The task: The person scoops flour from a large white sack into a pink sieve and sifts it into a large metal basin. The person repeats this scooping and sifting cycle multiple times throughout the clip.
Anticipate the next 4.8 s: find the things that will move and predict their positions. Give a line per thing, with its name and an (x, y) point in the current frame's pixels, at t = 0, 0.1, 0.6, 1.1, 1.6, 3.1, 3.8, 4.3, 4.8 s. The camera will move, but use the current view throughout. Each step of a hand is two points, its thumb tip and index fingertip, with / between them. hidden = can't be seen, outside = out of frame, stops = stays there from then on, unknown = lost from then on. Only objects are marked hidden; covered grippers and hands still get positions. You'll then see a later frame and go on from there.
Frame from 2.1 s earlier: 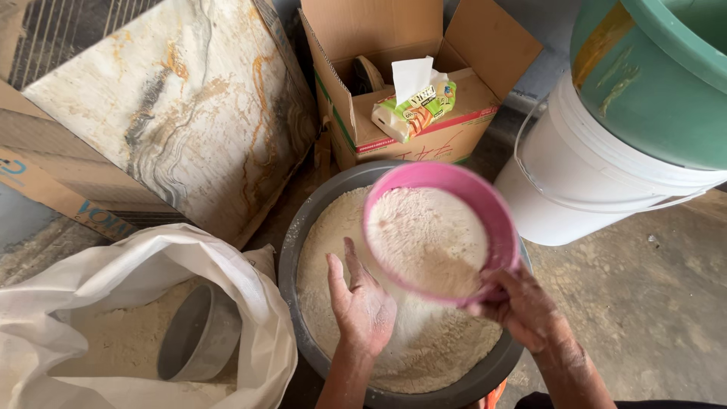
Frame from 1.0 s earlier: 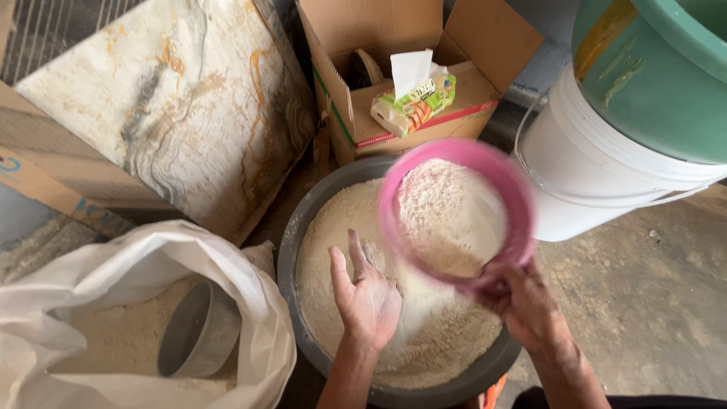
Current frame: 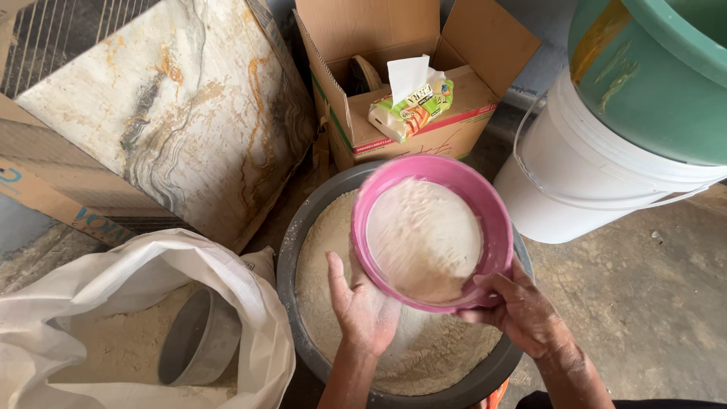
pink plastic sieve: (432, 233) (446, 224) (511, 203) (536, 197) (526, 201) (435, 246) (433, 244) stops
left hand: (320, 262)/(354, 233) (321, 258)/(351, 229) (362, 228)/(348, 233) (433, 233)/(432, 248) (459, 308)/(434, 318) (335, 234)/(362, 233) (339, 234)/(368, 240) (330, 239)/(364, 239) (331, 240)/(360, 242)
right hand: (486, 278)/(496, 242) (489, 273)/(497, 238) (551, 259)/(557, 232) (572, 258)/(583, 225) (564, 260)/(577, 226) (479, 293)/(502, 259) (483, 285)/(501, 249) (480, 288)/(495, 248) (477, 286)/(489, 251)

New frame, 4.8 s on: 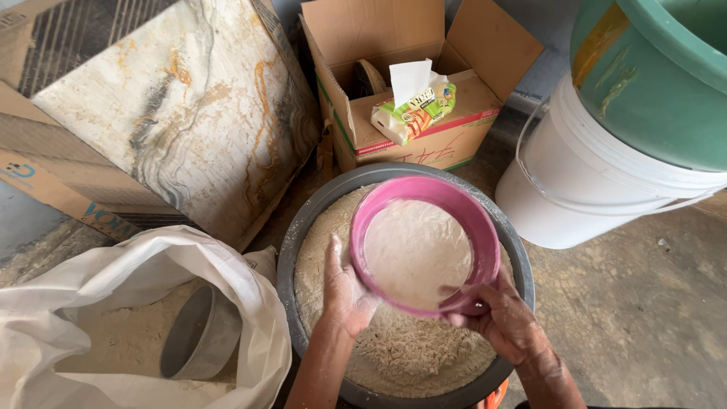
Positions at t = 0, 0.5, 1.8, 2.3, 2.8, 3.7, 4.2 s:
pink plastic sieve: (425, 247) (426, 243) (382, 238) (391, 239) (394, 244) (363, 237) (383, 249)
round metal pan: (201, 332) (201, 332) (135, 326) (134, 316) (123, 307) (106, 359) hidden
large white flour sack: (145, 324) (145, 324) (145, 324) (145, 324) (145, 324) (145, 324) (157, 363)
left hand: (328, 238)/(358, 242) (328, 239)/(361, 239) (352, 272)/(347, 244) (360, 272)/(355, 245) (364, 278)/(359, 250) (336, 275)/(332, 247) (352, 284)/(345, 257)
right hand: (472, 287)/(485, 253) (469, 288)/(483, 255) (134, 325)/(153, 288) (170, 325)/(122, 303) (126, 324)/(127, 278) (80, 370)/(104, 336) (189, 289)/(197, 223)

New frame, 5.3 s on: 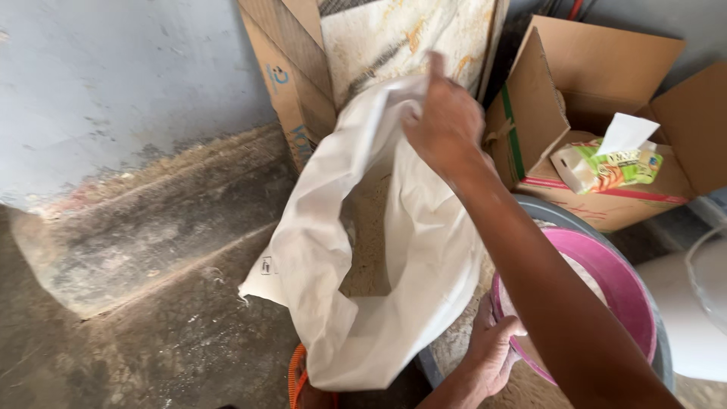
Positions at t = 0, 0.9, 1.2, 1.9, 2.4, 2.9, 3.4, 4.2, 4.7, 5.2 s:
pink plastic sieve: (588, 298) (569, 301) (570, 305) (580, 322) (587, 322) (590, 320) (603, 355) (600, 327) (594, 320) (580, 308)
round metal pan: hidden hidden hidden hidden (366, 261) (397, 256) (516, 251) (683, 307) (688, 293) (398, 245)
large white flour sack: (369, 239) (366, 260) stops
left hand: (518, 328)/(506, 289) (523, 325)/(512, 296) (527, 325)/(515, 296) (527, 329)/(515, 311) (539, 336)/(532, 323) (539, 330)/(529, 314) (545, 346)/(528, 304) (553, 338)/(548, 295) (546, 330)/(537, 289) (520, 316)/(513, 319)
right hand: (412, 113)/(433, 62) (356, 181)/(357, 175) (375, 214)/(382, 207) (336, 285)/(332, 265) (360, 258)/(365, 235) (443, 266)/(445, 246) (594, 290)/(555, 283) (700, 337)/outside (698, 322)/outside (439, 269)/(465, 203)

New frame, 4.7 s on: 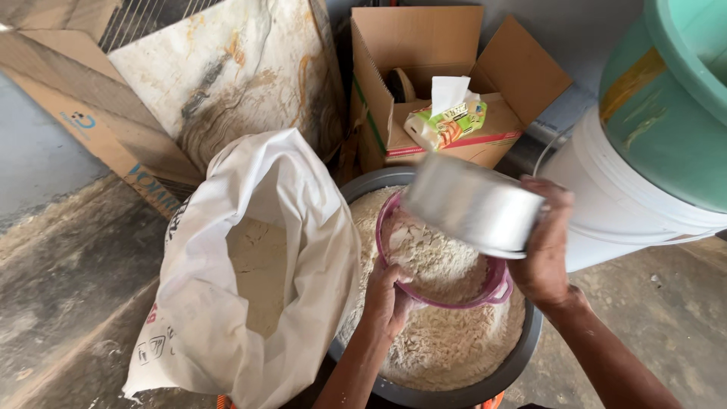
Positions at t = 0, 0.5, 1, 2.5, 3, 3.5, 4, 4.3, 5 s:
pink plastic sieve: (443, 252) (435, 247) (434, 239) (452, 252) (454, 251) (456, 245) (458, 245) (475, 229) (462, 230)
round metal pan: (471, 207) (260, 246) (268, 250) stops
left hand: (408, 274)/(401, 243) (393, 271)/(390, 276) (404, 270)/(395, 237) (368, 243)/(386, 231) (366, 245)/(384, 235) (363, 248)/(381, 239) (361, 244)/(379, 231) (360, 247)/(365, 237) (355, 240)/(368, 226)
right hand: (493, 227)/(556, 201) (302, 255)/(296, 191) (474, 270)/(473, 260) (499, 290)/(492, 285) (499, 288)/(496, 267) (498, 292)/(501, 271) (500, 289)/(499, 264) (509, 278)/(510, 253) (501, 277)/(506, 250)

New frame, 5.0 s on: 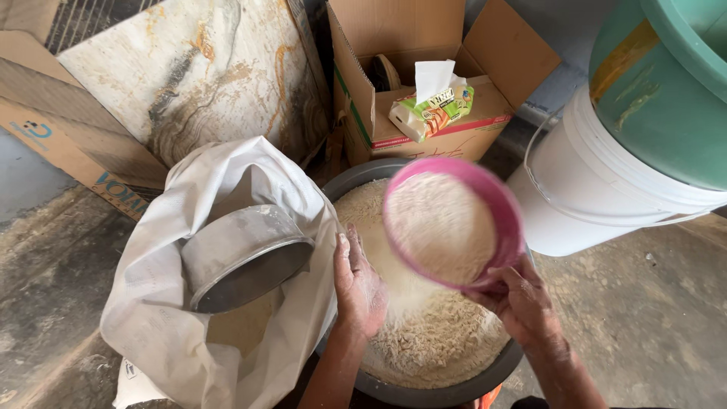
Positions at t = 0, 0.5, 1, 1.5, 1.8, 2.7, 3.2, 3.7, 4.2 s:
pink plastic sieve: (452, 224) (460, 223) (467, 225) (462, 227) (442, 243) (456, 231) (439, 244) (438, 247) (436, 269)
left hand: (339, 243)/(354, 225) (340, 244)/(356, 228) (347, 248)/(367, 231) (347, 247)/(367, 232) (344, 248)/(361, 234) (346, 250)/(364, 232) (352, 251)/(358, 235) (346, 249)/(369, 231) (352, 243)/(342, 254)
right hand: (494, 271)/(498, 242) (501, 270)/(505, 240) (510, 274)/(515, 246) (503, 275)/(507, 244) (495, 281)/(493, 249) (501, 276)/(495, 269) (494, 284)/(498, 244) (492, 287)/(497, 250) (489, 299)/(487, 271)

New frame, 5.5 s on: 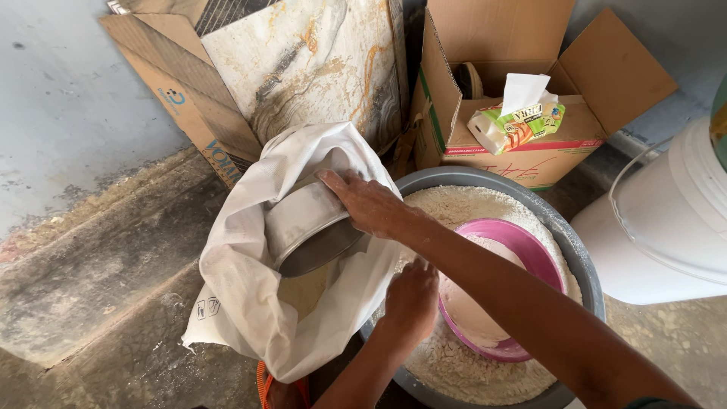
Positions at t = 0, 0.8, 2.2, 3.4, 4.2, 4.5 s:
round metal pan: (315, 227) (273, 248) (305, 239) (280, 229) (518, 215) (558, 258)
large white flour sack: (295, 252) (282, 240) (314, 258) (287, 245) (264, 251) (264, 251)
left hand: (429, 292)/(434, 260) (208, 260)/(159, 242) (227, 251)/(221, 249) (185, 259)/(194, 271) (360, 275)/(350, 259) (457, 299)/(431, 308)
right hand: (356, 216)/(323, 174) (304, 234)/(288, 204) (289, 247)/(317, 220) (310, 240)/(334, 224) (556, 254)/(541, 241) (590, 296)/(615, 265)

